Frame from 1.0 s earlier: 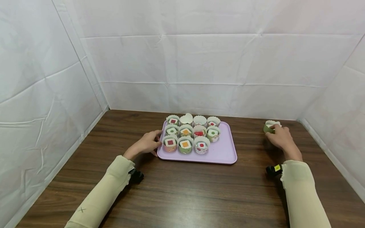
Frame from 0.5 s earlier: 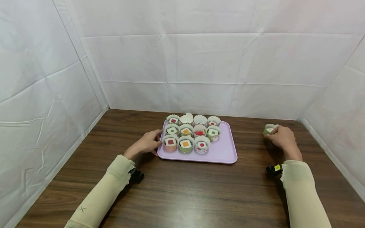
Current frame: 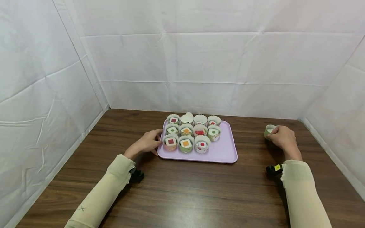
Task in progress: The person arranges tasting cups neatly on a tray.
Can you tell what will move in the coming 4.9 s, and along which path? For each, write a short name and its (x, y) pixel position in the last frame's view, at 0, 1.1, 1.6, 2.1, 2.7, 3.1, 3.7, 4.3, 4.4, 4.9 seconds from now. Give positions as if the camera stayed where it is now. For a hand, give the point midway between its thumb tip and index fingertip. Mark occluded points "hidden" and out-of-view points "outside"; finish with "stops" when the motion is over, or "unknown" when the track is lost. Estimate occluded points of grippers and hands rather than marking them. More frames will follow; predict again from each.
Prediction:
green paper tasting cup with white piece inside: (271, 132) (270, 129) (264, 129) (253, 130) (239, 133) (228, 138) (220, 145) stops
right hand: (268, 134) (269, 124) (262, 125) (250, 127) (236, 130) (226, 136) (218, 139) (216, 140) (216, 141) (224, 138)

